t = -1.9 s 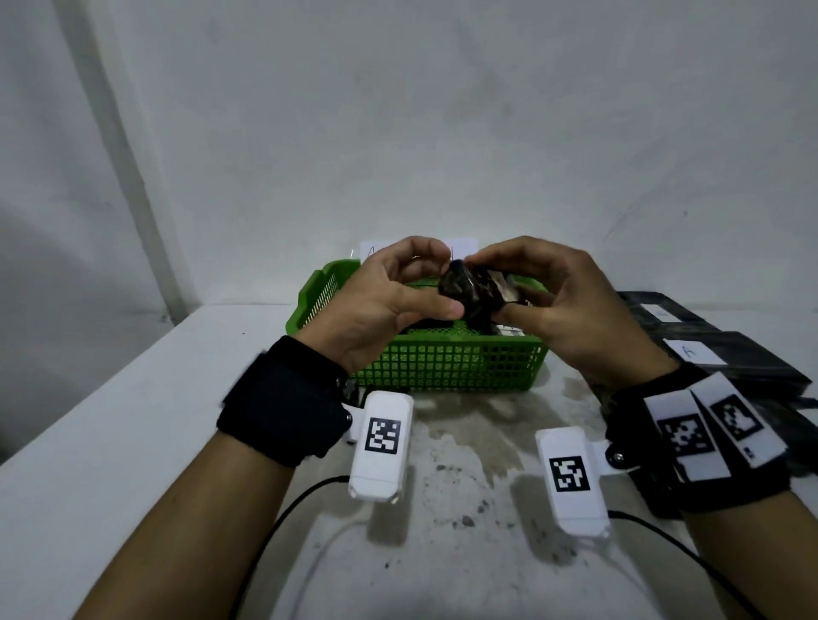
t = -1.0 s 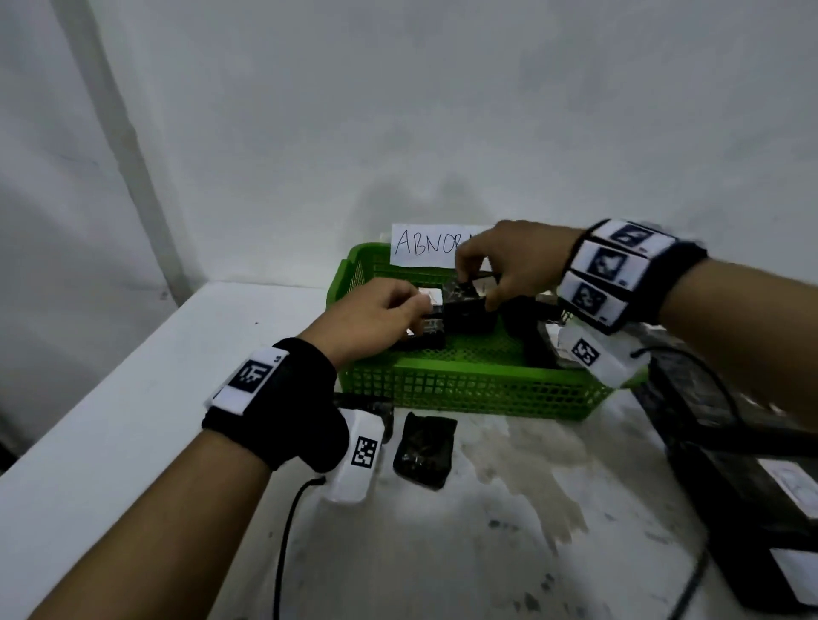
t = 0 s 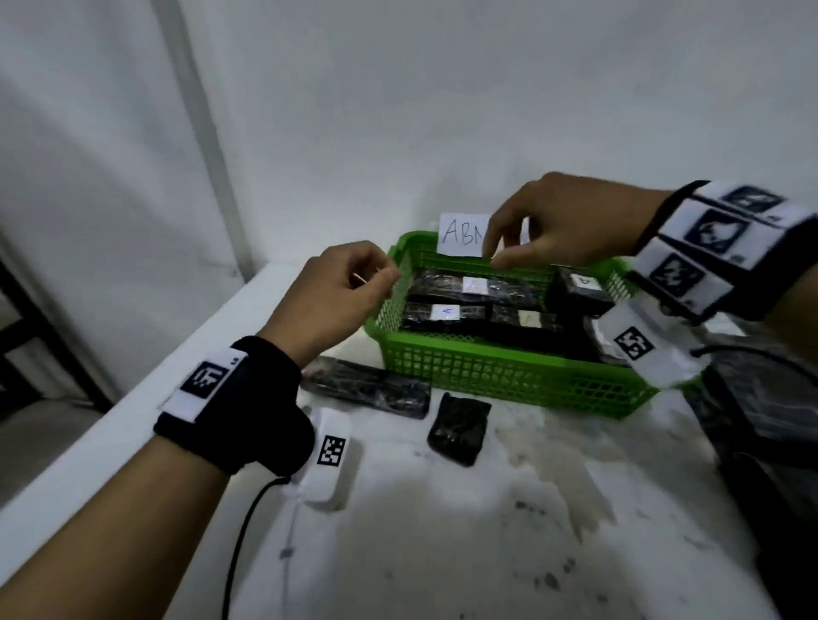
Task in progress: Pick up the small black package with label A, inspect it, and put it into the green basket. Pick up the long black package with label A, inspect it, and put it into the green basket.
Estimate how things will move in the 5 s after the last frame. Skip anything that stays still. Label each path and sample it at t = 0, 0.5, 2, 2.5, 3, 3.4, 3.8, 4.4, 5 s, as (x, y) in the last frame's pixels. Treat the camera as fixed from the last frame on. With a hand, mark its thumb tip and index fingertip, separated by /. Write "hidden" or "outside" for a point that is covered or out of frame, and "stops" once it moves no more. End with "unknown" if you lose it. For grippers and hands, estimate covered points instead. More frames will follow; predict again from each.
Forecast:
long black package labeled A: (367, 386) (361, 410) (678, 327) (721, 327) (704, 309) (670, 335) (684, 333) (690, 336) (704, 346)
left hand: (395, 273)/(395, 284) (321, 411)/(344, 379) (579, 283)/(554, 264) (579, 268)/(570, 248) (570, 256)/(567, 231) (561, 304)/(570, 242) (573, 259)/(579, 256) (598, 273)/(588, 238) (594, 312)/(586, 276)
right hand: (483, 262)/(481, 259) (390, 429)/(384, 388) (647, 304)/(678, 284) (699, 290)/(719, 261) (697, 291)/(738, 221) (649, 310)/(679, 281) (673, 299)/(701, 259) (669, 305)/(748, 252) (683, 309)/(738, 276)

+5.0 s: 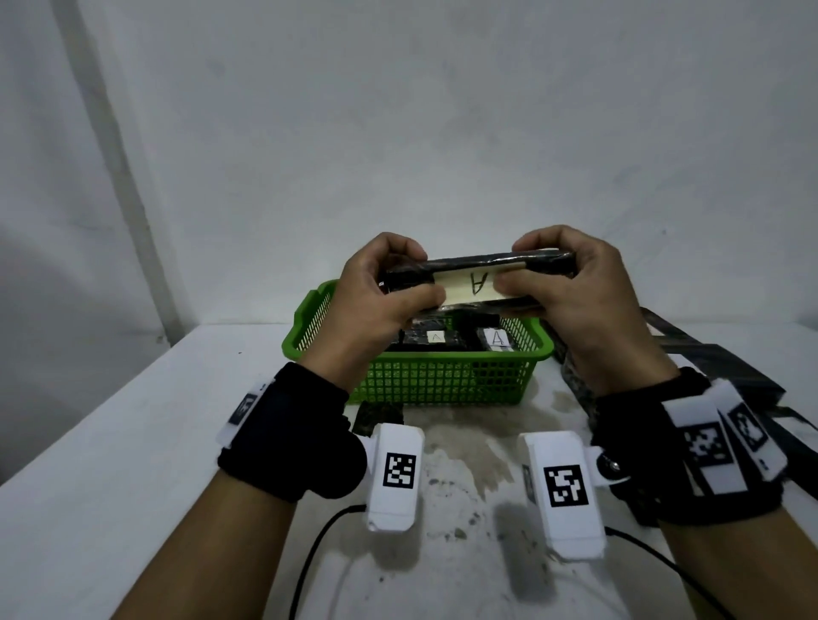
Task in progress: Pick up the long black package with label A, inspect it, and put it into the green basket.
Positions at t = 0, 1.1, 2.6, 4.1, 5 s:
long black package labeled A: (477, 281) (475, 275) (463, 297) (482, 296) (455, 312)
left hand: (441, 292)/(426, 264) (456, 274)/(468, 281) (420, 261)/(434, 276) (470, 323)/(471, 285) (414, 261)/(440, 281)
right hand: (495, 281)/(515, 252) (444, 317)/(459, 242) (478, 300)/(473, 284) (490, 285)/(487, 272) (465, 329)/(486, 271)

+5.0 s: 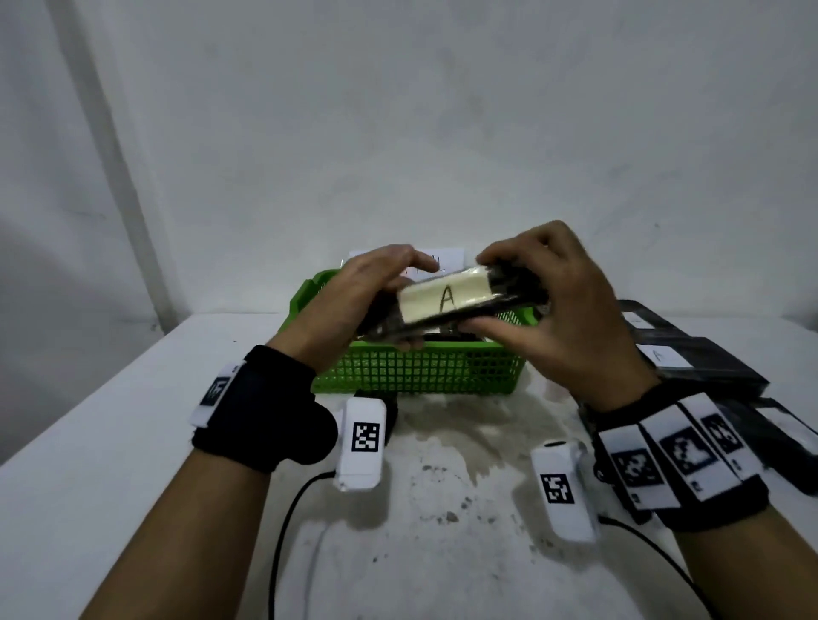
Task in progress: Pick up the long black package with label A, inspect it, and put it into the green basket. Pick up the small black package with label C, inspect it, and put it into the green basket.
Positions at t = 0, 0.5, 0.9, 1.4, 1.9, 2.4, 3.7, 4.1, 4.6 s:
long black package labeled A: (450, 300) (466, 290) (419, 290) (358, 298) (345, 344) (352, 338) hidden hidden hidden
small black package labeled C: (381, 408) (381, 408) (381, 408) (381, 408) (381, 408) (381, 408) (445, 288) (463, 279) (460, 277)
left hand: (411, 249)/(436, 270) (422, 294)/(419, 274) (383, 286)/(383, 267) (305, 290)/(312, 284) (319, 302)/(323, 298) (322, 288)/(327, 286) (431, 288)/(425, 275) (448, 279)/(454, 275) (452, 286)/(456, 277)
right hand: (460, 318)/(481, 260) (477, 309)/(498, 292) (433, 315)/(433, 280) (372, 316)/(371, 306) (376, 357)/(371, 350) (350, 294)/(360, 294) (460, 291)/(457, 265) (464, 284)/(464, 271) (460, 279)/(464, 270)

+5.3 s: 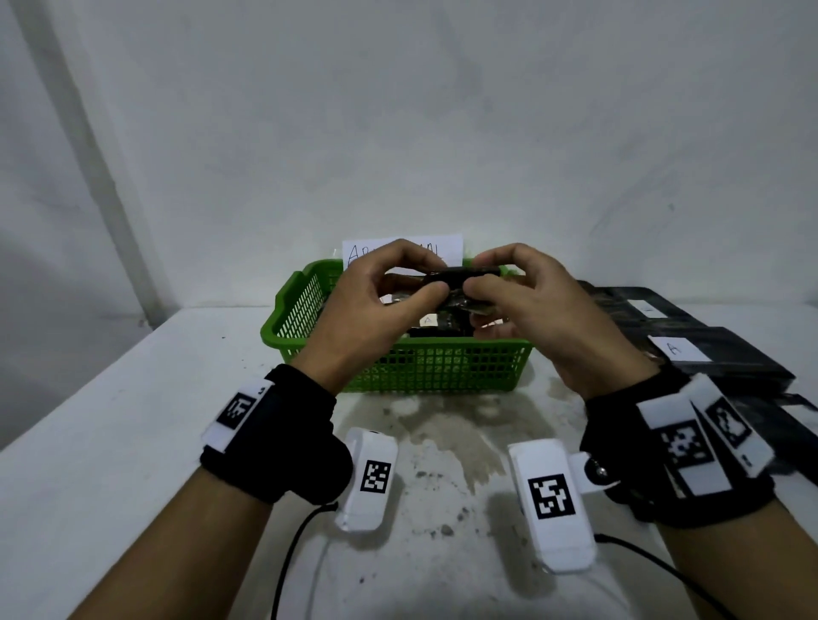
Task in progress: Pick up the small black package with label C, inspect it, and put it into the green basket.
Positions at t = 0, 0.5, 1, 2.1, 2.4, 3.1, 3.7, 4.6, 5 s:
small black package labeled C: (460, 286) (450, 275) (451, 286) (463, 285) (467, 278) (485, 286) (480, 285) (465, 299) (471, 294)
left hand: (442, 285)/(441, 273) (431, 268)/(436, 262) (442, 288)/(438, 270) (448, 305)/(440, 236) (448, 304)/(439, 226) (457, 297)/(457, 244) (450, 304)/(462, 255) (457, 315)/(445, 270) (460, 315)/(451, 274)
right hand: (464, 277)/(468, 264) (446, 292)/(459, 240) (458, 282)/(464, 266) (463, 276)/(470, 261) (469, 267)/(474, 252) (492, 272)/(482, 258) (476, 271)/(484, 261) (465, 295)/(463, 270) (457, 296)/(465, 267)

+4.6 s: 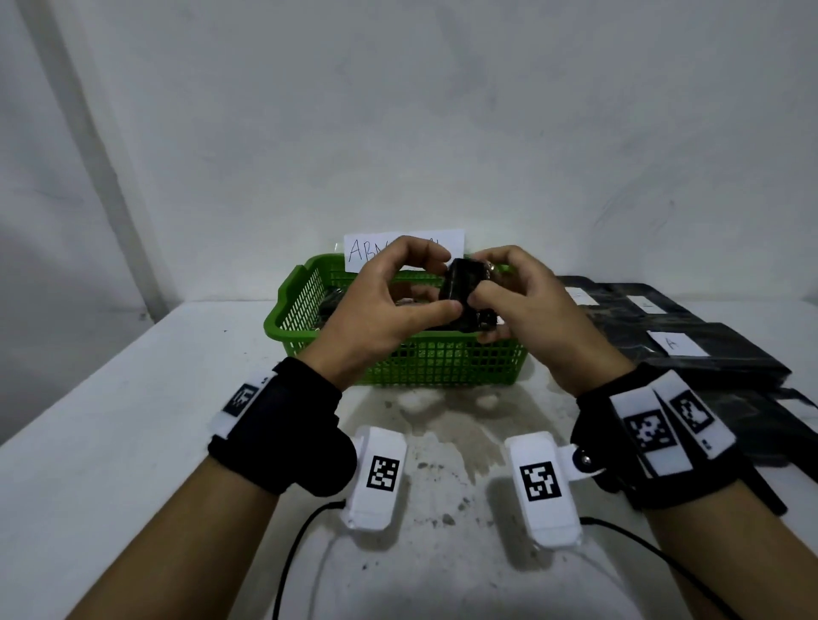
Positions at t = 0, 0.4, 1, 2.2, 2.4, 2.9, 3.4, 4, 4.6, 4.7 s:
small black package labeled C: (468, 293) (474, 287) (471, 288) (474, 287) (482, 296) (453, 275) (444, 234) (425, 325) stops
left hand: (460, 308)/(449, 263) (463, 308)/(454, 267) (446, 264)/(454, 258) (459, 322)/(459, 257) (463, 323)/(466, 250) (444, 308)/(439, 249) (394, 285)/(397, 269) (401, 314)/(402, 322) (401, 318)/(397, 333) (400, 318)/(397, 333)
right hand: (467, 288)/(466, 264) (460, 289)/(468, 261) (469, 280)/(473, 264) (476, 261)/(466, 250) (477, 271)/(478, 266) (474, 304)/(473, 248) (444, 241)/(451, 210) (439, 331)/(425, 313) (440, 341)/(431, 323) (438, 335)/(428, 323)

